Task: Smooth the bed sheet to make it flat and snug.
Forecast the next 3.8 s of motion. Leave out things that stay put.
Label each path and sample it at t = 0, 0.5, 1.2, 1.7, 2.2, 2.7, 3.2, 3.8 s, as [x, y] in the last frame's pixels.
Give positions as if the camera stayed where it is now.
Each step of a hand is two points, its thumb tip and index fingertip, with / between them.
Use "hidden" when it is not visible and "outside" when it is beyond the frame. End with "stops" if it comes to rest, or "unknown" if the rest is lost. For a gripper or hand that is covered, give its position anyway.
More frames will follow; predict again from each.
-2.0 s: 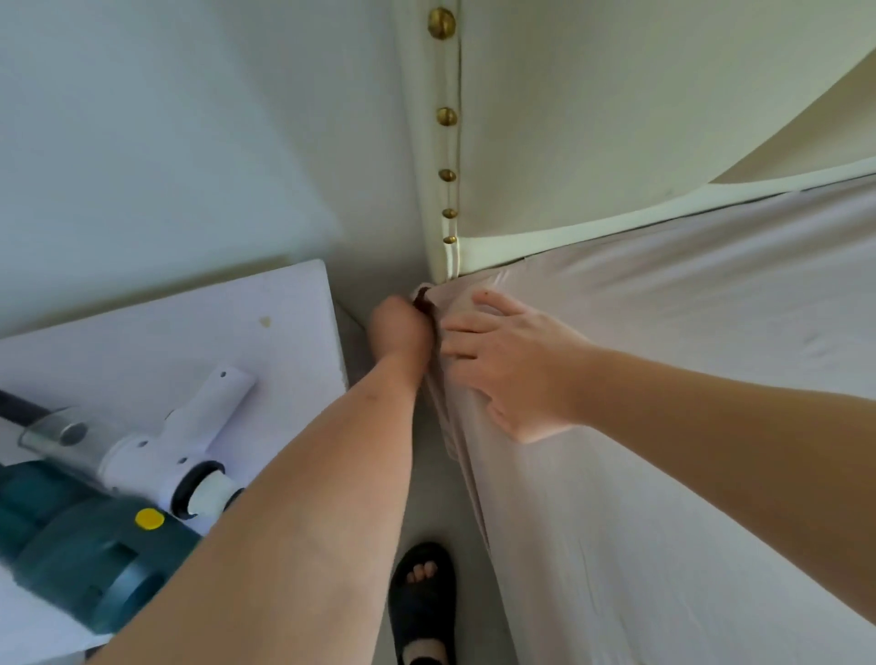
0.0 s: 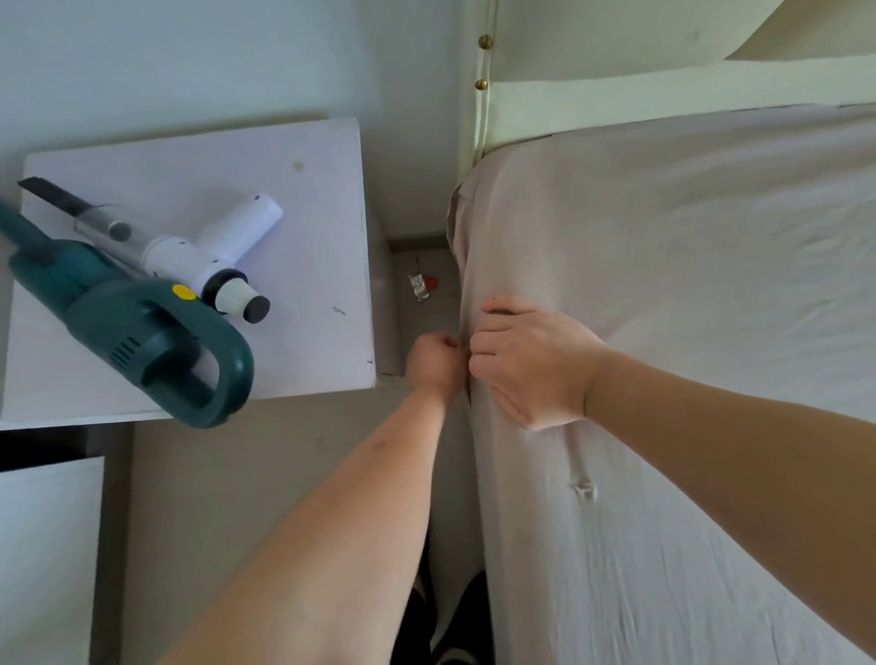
pale pinkish-grey bed sheet: [684, 343] [693, 328] [717, 356] [807, 578] outside outside outside outside
left hand: [462, 359]/[461, 368] [461, 360]/[469, 359] [454, 376]/[458, 405] [439, 497]/[447, 515] outside unknown
right hand: [493, 382]/[498, 384] [489, 391]/[494, 389] [492, 387]/[493, 376] [478, 522]/[460, 463] outside unknown

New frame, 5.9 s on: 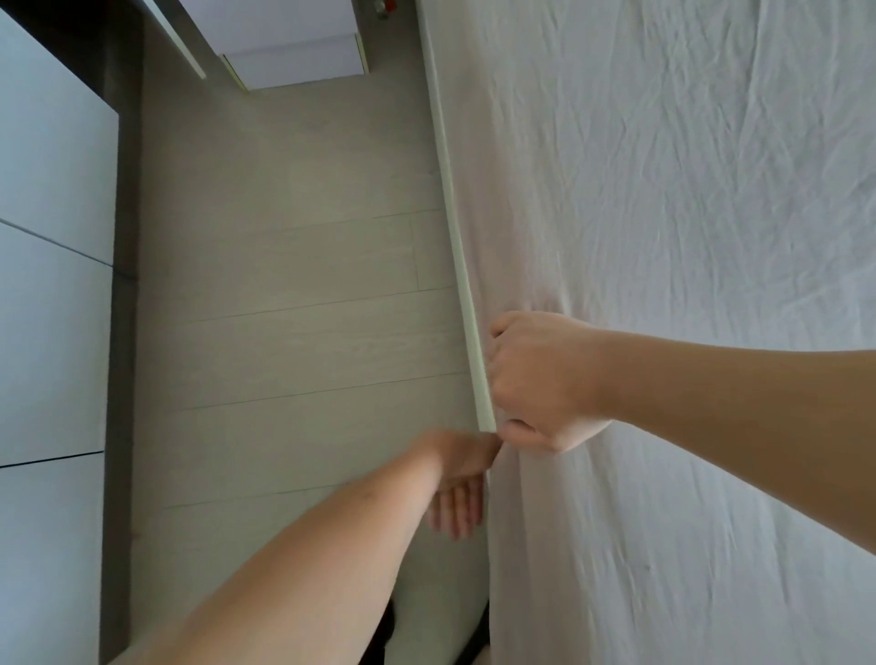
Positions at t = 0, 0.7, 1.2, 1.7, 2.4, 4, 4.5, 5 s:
pale pinkish-grey bed sheet: [684, 295] [726, 389] [737, 459] [740, 499] outside [762, 647] outside outside
left hand: [505, 480]/[491, 527] [485, 464]/[485, 480] [490, 473]/[498, 481] [510, 520]/[509, 513] outside/[521, 643] [510, 583]/[503, 589] unknown
right hand: [495, 411]/[551, 400] [523, 430]/[531, 369] [516, 527]/[526, 520] [519, 557]/[540, 541] outside/[513, 615] [512, 660]/[519, 623] outside outside

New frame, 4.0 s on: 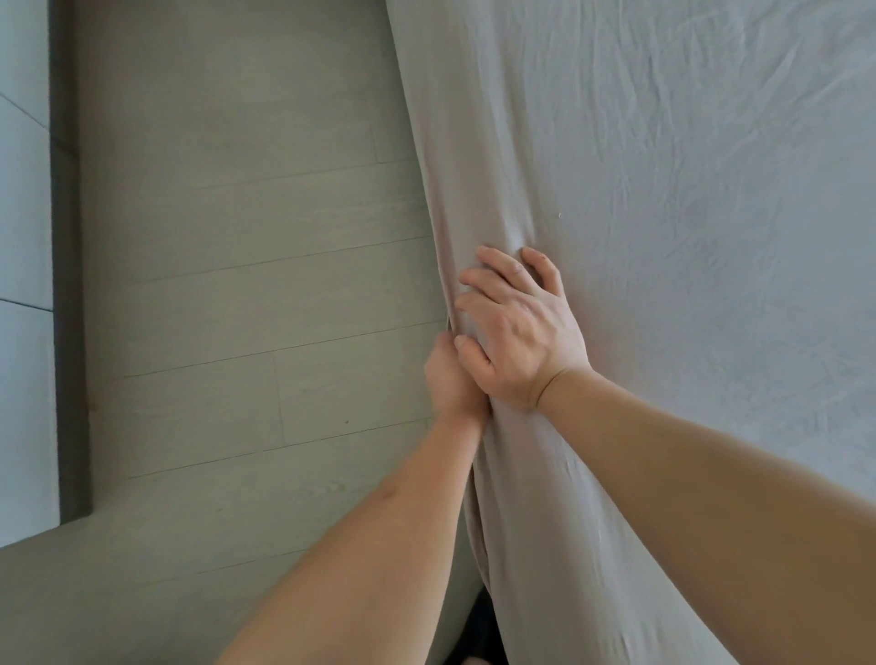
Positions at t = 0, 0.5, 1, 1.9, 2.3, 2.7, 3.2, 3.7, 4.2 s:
pale pinkish-grey bed sheet: [677, 295] [706, 302] [690, 310] [717, 394] [767, 483] [763, 567] [765, 577] [798, 620] [798, 643]
right hand: [467, 331]/[473, 317] [475, 380]/[510, 381] [507, 388]/[533, 376] [521, 505]/[570, 499] [555, 620]/[542, 600] [561, 628]/[540, 572] outside/[559, 639] outside outside

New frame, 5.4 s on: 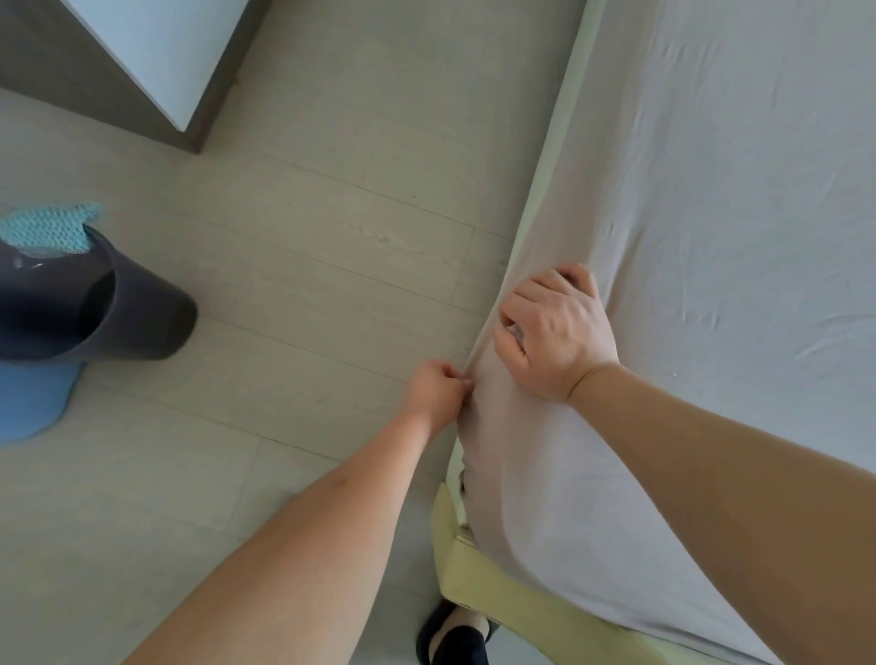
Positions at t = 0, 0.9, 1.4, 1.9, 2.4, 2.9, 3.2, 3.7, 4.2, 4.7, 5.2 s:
pale pinkish-grey bed sheet: [698, 322] [710, 348] [701, 356] [724, 410] [739, 402] [751, 411] [784, 409] [765, 410] [726, 400] [702, 384] [721, 391]
left hand: [467, 388]/[461, 390] [487, 452]/[485, 487] [451, 517]/[456, 515] [459, 533]/[464, 549] [535, 579]/[522, 560] [539, 583]/[533, 593] [564, 625]/[551, 630] [571, 623]/[554, 650] [463, 529]/[472, 544] [437, 501]/[440, 508] [452, 496]/[459, 500]
right hand: [505, 320]/[521, 333] [502, 391]/[537, 385] [495, 382]/[525, 384] [481, 540]/[498, 478] [461, 492]/[499, 474] [476, 512]/[493, 456] [484, 519]/[490, 467] [479, 532]/[489, 467] [488, 525]/[494, 462] [458, 520]/[468, 469] [459, 517]/[497, 493]

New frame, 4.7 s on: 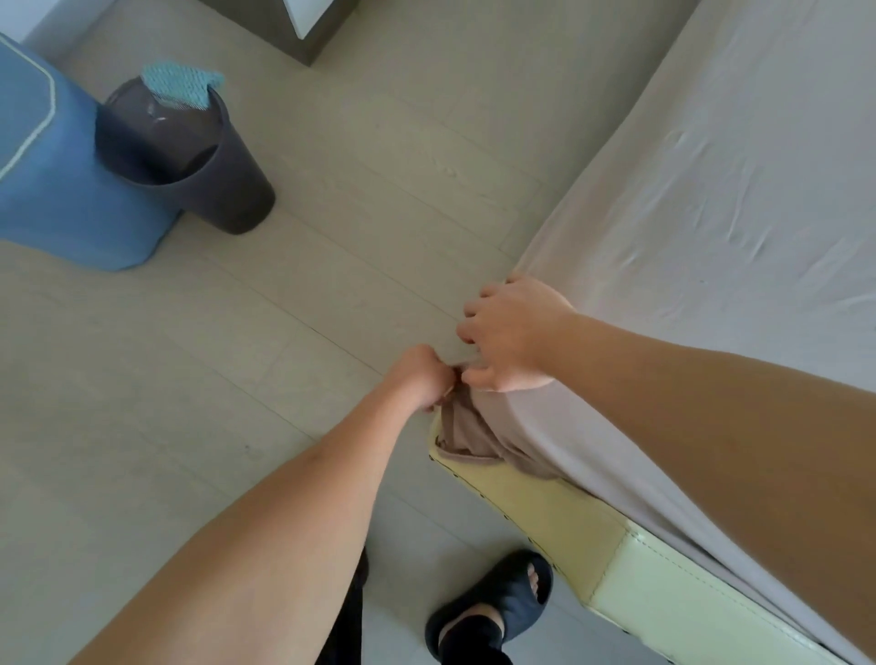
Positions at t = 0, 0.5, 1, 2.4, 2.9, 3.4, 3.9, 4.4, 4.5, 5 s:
pale pinkish-grey bed sheet: [725, 295] [741, 292] [747, 313] [731, 233] [780, 204] [767, 248] [867, 250] outside outside outside
left hand: [445, 376]/[446, 383] [460, 370]/[465, 379] [501, 343]/[519, 352] [528, 264]/[533, 281] unknown
right hand: [461, 367]/[480, 341] [464, 350]/[502, 346] [473, 350]/[508, 358] [568, 205]/[571, 216] [563, 221]/[585, 244] [557, 237]/[591, 253] [610, 229]/[680, 189] [576, 274]/[647, 232] [565, 281]/[632, 239] [555, 371]/[554, 380]

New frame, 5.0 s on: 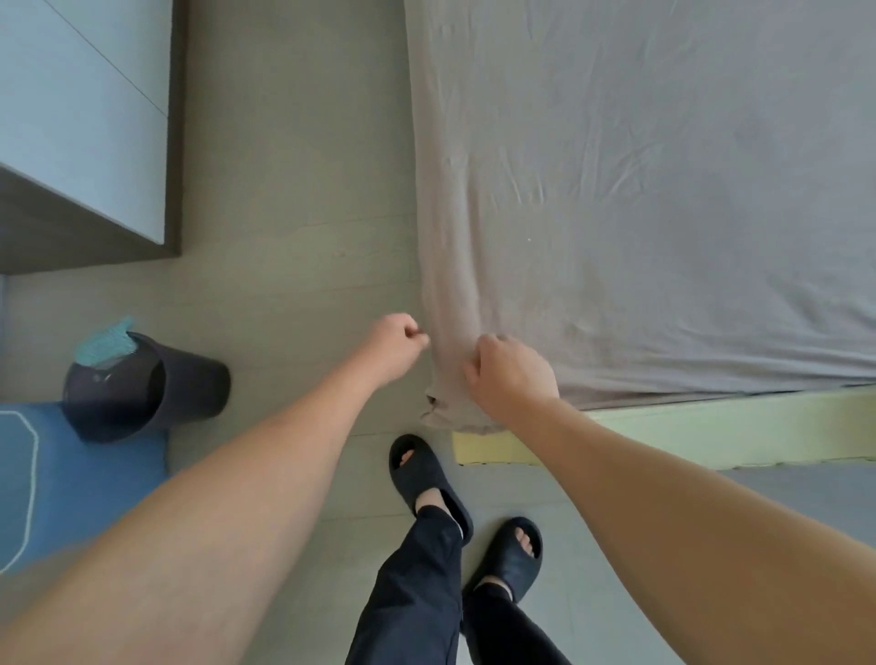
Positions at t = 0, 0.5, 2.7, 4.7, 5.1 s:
pale pinkish-grey bed sheet: [643, 206] [652, 234] outside stops
left hand: [424, 341]/[418, 346] [428, 396]/[427, 395] unknown
right hand: [479, 361]/[484, 366] [469, 415]/[479, 445] unknown

